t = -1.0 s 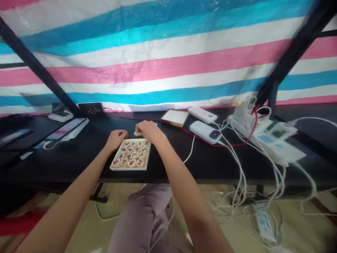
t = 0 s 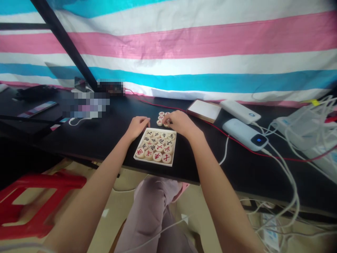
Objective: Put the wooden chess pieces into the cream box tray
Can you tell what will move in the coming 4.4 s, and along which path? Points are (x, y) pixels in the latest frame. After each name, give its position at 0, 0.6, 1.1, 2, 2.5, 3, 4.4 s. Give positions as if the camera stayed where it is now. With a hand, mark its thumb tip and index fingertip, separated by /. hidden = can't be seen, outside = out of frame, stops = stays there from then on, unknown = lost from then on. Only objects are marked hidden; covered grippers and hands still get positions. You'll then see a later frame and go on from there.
round wooden chess piece: hidden hidden hidden (156, 142) (169, 122) stops
right hand: (169, 124)/(162, 124) (166, 123)/(164, 124) (166, 120)/(165, 122) (153, 146)/(154, 144) (167, 126)/(165, 122) (171, 127)/(170, 126) (162, 148)/(163, 143)

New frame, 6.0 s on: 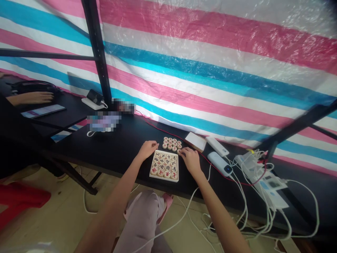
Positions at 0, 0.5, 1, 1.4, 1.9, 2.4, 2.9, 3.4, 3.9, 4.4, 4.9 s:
cream box tray: (165, 166) (165, 166) (165, 166) (165, 166) (165, 166) (165, 166) (165, 166) (162, 166) (154, 160) stops
round wooden chess piece: hidden hidden (174, 176) (174, 175) (181, 154) (179, 154) (180, 152) (180, 154) hidden hidden hidden
round wooden chess piece: hidden hidden hidden hidden hidden hidden hidden (166, 168) (177, 152) (174, 153) hidden
left hand: (159, 144)/(157, 150) (159, 145)/(158, 150) (160, 145)/(158, 149) (160, 148)/(159, 146) (160, 150)/(158, 148) (160, 150)/(158, 149) (158, 148)/(157, 150) (160, 148)/(157, 150) (147, 148)/(147, 148) stops
right hand: (181, 152)/(180, 153) (181, 150)/(181, 152) (176, 156)/(175, 153) (172, 179)/(172, 176) (181, 153)/(181, 154) (179, 156)/(176, 155) (182, 153)/(177, 152) (168, 172)/(163, 165) (175, 155)/(174, 151) (174, 154)/(174, 156) (155, 157)/(155, 156)

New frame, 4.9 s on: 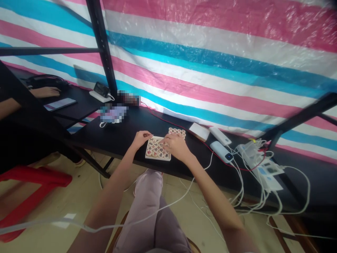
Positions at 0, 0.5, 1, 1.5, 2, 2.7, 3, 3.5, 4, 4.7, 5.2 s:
cream box tray: (158, 149) (158, 149) (158, 149) (158, 149) (158, 149) (153, 145) (154, 144) stops
round wooden chess piece: (162, 144) (166, 144) (174, 140) (174, 139) (173, 140) (173, 139) hidden hidden hidden hidden hidden
round wooden chess piece: hidden (149, 152) (149, 152) (149, 152) (149, 152) (150, 146) (171, 138) (169, 141) (170, 138) hidden hidden
left hand: (153, 136)/(153, 137) (153, 135)/(152, 136) (152, 135)/(153, 136) (152, 136)/(153, 137) (151, 136)/(152, 135) (148, 134)/(149, 134) (147, 132)/(147, 133) (145, 132)/(146, 133) (145, 130)/(141, 125) (145, 132)/(145, 132) (145, 132)/(145, 132)
right hand: (162, 145)/(162, 144) (167, 146)/(167, 143) (174, 140)/(175, 141) (175, 140)/(175, 141) (174, 139)/(175, 139) (150, 146)/(150, 143) (172, 138)/(173, 132) (169, 140)/(169, 141) (170, 139)/(169, 141) (149, 133)/(149, 134) (151, 130)/(150, 128)

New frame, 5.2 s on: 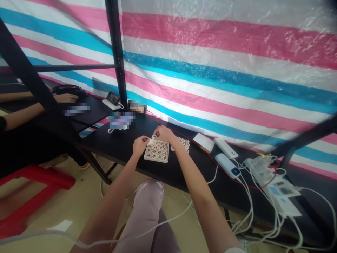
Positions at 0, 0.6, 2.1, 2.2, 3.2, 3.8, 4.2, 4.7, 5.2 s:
round wooden chess piece: (155, 136) (168, 134) hidden hidden hidden hidden hidden hidden hidden
round wooden chess piece: hidden hidden (155, 137) (155, 140) (167, 137) stops
right hand: (155, 138)/(155, 136) (167, 135)/(170, 128) (159, 143)/(155, 138) (158, 143)/(155, 141) (167, 139)/(168, 135) (165, 137)/(164, 134) (168, 137)/(166, 135) (167, 137)/(166, 135) (167, 135)/(167, 129)

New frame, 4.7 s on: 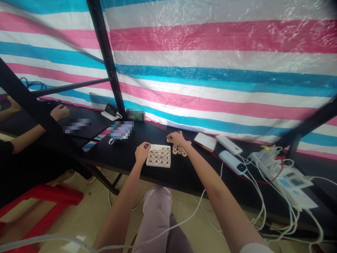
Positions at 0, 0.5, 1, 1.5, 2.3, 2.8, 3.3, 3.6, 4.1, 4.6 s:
round wooden chess piece: hidden hidden (161, 147) (163, 139) (165, 139) (165, 140) (165, 140) (165, 140) (165, 140) hidden
round wooden chess piece: hidden hidden hidden hidden hidden hidden hidden hidden (157, 150) (159, 143)
right hand: (168, 141)/(167, 139) (167, 139)/(167, 133) (164, 149)/(162, 148) (161, 138)/(169, 139) (164, 139)/(164, 139) (167, 140)/(166, 134) (169, 142)/(169, 138) (158, 149)/(157, 146) (159, 152)/(157, 152) (155, 144)/(158, 143)

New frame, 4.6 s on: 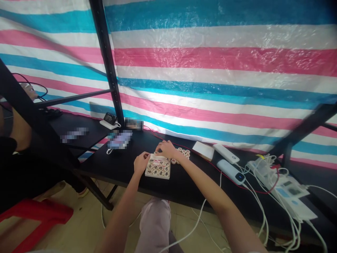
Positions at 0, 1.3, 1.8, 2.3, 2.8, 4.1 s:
cream box tray: (158, 167) (158, 167) (158, 167) (157, 166) (153, 170) (142, 164)
round wooden chess piece: hidden hidden (151, 159) (161, 151) (161, 154) (159, 153)
left hand: (149, 155)/(150, 156) (148, 155)/(149, 156) (148, 155)/(149, 156) (148, 154)/(149, 156) (147, 158)/(148, 157) (137, 154)/(137, 153)
right hand: (154, 154)/(157, 153) (160, 149)/(158, 145) (151, 163)/(152, 160) (163, 153)/(158, 152) (161, 156)/(161, 154) (159, 153)/(160, 152)

